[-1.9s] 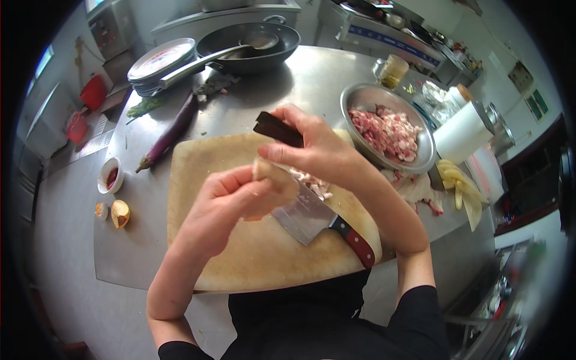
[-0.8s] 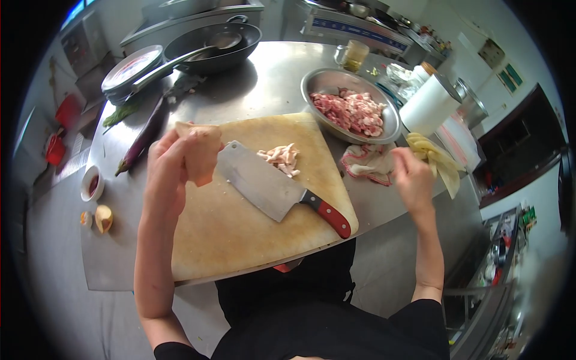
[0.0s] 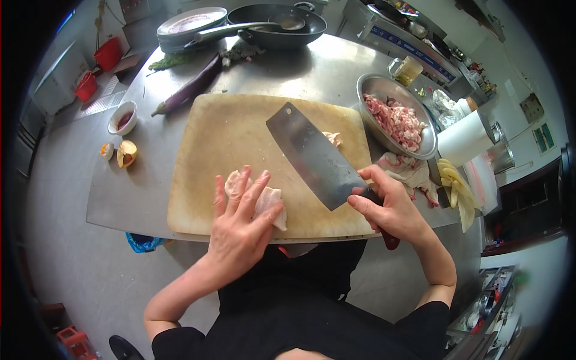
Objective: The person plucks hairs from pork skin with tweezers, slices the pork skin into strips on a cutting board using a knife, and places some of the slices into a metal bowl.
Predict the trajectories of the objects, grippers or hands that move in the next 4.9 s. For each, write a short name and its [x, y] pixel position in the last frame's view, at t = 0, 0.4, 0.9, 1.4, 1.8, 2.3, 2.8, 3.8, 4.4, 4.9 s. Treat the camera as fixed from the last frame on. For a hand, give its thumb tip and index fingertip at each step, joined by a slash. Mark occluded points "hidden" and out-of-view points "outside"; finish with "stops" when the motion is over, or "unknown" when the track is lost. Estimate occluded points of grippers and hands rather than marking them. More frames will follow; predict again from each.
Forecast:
red-handled cleaver: [326, 166] [301, 206] [285, 199] [278, 196] [266, 193] [220, 169] [182, 144] [234, 155] [253, 188] [245, 183]
piece of pork skin: [259, 198] [256, 200] [254, 200] [250, 199] [250, 195] [248, 196] [231, 195] [236, 191] stops
left hand: [263, 220]/[277, 204] [267, 231]/[263, 218] [232, 199]/[230, 188] [220, 200]/[216, 196] [260, 219]/[261, 206] [260, 220]/[262, 208] [258, 230]/[260, 220] [261, 219]/[257, 214] [267, 217]/[262, 208] [264, 215]/[261, 208]
right hand: [351, 205]/[353, 187] [354, 236]/[352, 224] [348, 242]/[348, 233] [348, 240]/[345, 230] [346, 241]/[347, 234] [304, 221]/[298, 208] [254, 202]/[246, 182] [316, 204]/[318, 196] [342, 232]/[341, 223] [333, 224]/[333, 212]

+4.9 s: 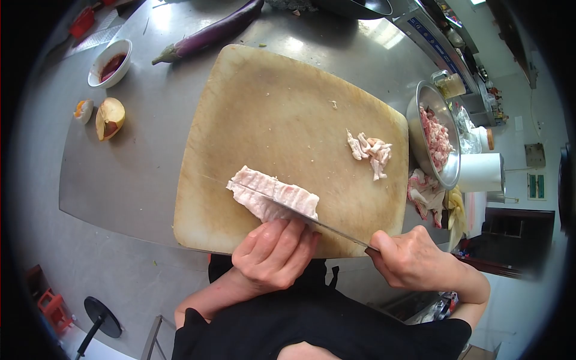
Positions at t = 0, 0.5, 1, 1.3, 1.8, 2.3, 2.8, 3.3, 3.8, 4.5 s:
red-handled cleaver: [322, 226] [289, 198] [190, 152] [242, 92] [364, 175] [368, 178] [338, 191] [277, 212] [213, 191] [173, 143]
piece of pork skin: [273, 197] [278, 201] [238, 190] [271, 194] [275, 188] [299, 208] [273, 206] [267, 198] [244, 182] [265, 209]
left hand: [306, 234]/[305, 228] [302, 234]/[299, 228] [303, 239]/[299, 232] [300, 244]/[304, 235] [275, 212]/[290, 198] [262, 191]/[263, 179] [259, 227]/[257, 221] [253, 222]/[249, 208] [261, 223]/[258, 207] [261, 226]/[260, 215]
right hand: [376, 255]/[384, 248] [345, 235]/[350, 226] [242, 182]/[260, 171] [274, 136]/[283, 135] [380, 220]/[382, 209] [380, 220]/[379, 208] [369, 232]/[373, 211] [360, 237]/[349, 224] [298, 214]/[269, 191] [234, 169]/[238, 148]

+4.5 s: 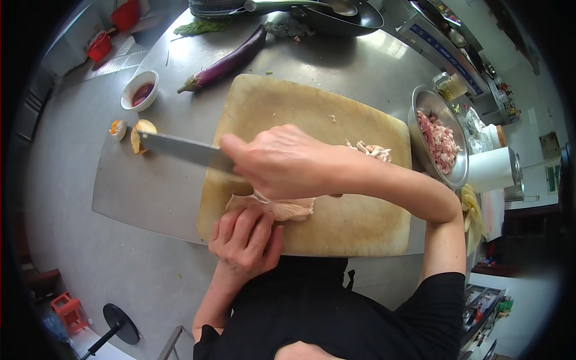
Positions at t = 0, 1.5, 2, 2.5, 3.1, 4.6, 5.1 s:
red-handled cleaver: [198, 153] [236, 198] [325, 150] [330, 226] [275, 197] [404, 193] [386, 201]
piece of pork skin: [274, 208] [261, 195] [261, 213] [255, 211] [260, 212] [344, 211] [340, 218]
left hand: [271, 224]/[269, 213] [288, 230]/[289, 218] [290, 229]/[297, 215] [295, 229]/[298, 217] [294, 241]/[298, 233] [335, 230]/[332, 217] [330, 232]/[332, 223]
right hand: [246, 173]/[248, 157] [302, 209]/[293, 195] [363, 177]/[370, 166] [389, 245]/[389, 237] [334, 220]/[327, 206] [405, 216]/[401, 207] [402, 235]/[407, 227]

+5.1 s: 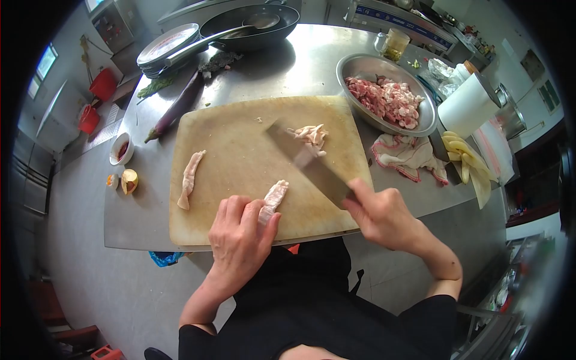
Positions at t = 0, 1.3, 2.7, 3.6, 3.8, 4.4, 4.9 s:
red-handled cleaver: [317, 171] [248, 169] [283, 173] [290, 170] [288, 169] [232, 148] [286, 167]
piece of pork skin: [272, 201] [265, 179] [271, 176] [272, 172] [272, 171] [270, 174] [269, 179]
left hand: [267, 216]/[263, 207] [271, 203]/[273, 188] [277, 203]/[276, 184] [274, 192]/[273, 178] [272, 194]/[271, 183] [268, 194]/[270, 178] [263, 188]/[262, 174]
right hand: [351, 202]/[354, 191] [302, 183]/[291, 171] [349, 193]/[334, 180] [356, 188]/[342, 172] [350, 185]/[333, 169] [275, 160]/[271, 146] [352, 182]/[334, 165]

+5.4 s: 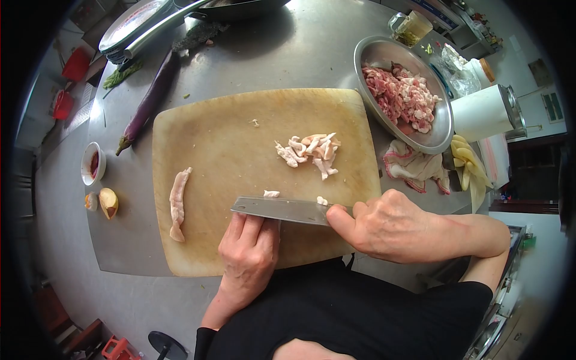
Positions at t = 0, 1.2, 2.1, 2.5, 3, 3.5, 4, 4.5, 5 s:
red-handled cleaver: [288, 211] [297, 208] [284, 203] [290, 214] [300, 216] [234, 183] [293, 221] [236, 213] [227, 210]
right hand: [362, 223]/[349, 210] [368, 225]/[359, 214] [359, 222]/[347, 211] [362, 235]/[355, 226] [366, 238]/[362, 229] [297, 197]/[286, 182] [365, 238]/[358, 231] [312, 230]/[306, 219] [301, 226]/[291, 213]

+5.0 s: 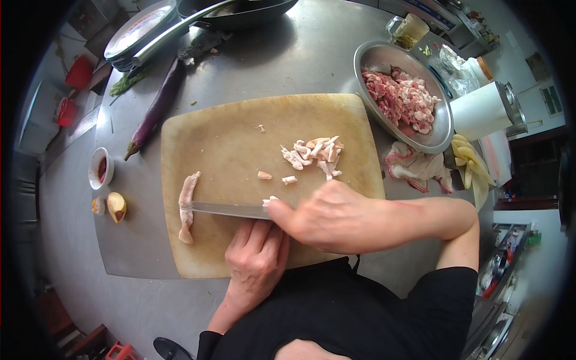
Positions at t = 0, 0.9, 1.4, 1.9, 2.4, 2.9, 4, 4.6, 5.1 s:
red-handled cleaver: [236, 211] [293, 222] [255, 221] [238, 215] [263, 158] [295, 230] [228, 210] [240, 209] [290, 175]
left hand: [280, 233]/[280, 219] [279, 234]/[277, 224] [278, 236]/[278, 225] [278, 234]/[276, 225] [277, 233]/[276, 228] [277, 236]/[279, 227] [266, 230]/[268, 221] [267, 232]/[270, 222] [264, 232]/[262, 225]
right hand: [308, 226]/[298, 212] [363, 235]/[356, 226] [330, 232]/[324, 226] [313, 226]/[308, 217] [327, 186]/[323, 171] [365, 246]/[360, 237] [293, 222]/[289, 212] [310, 223]/[303, 212] [346, 202]/[343, 190]

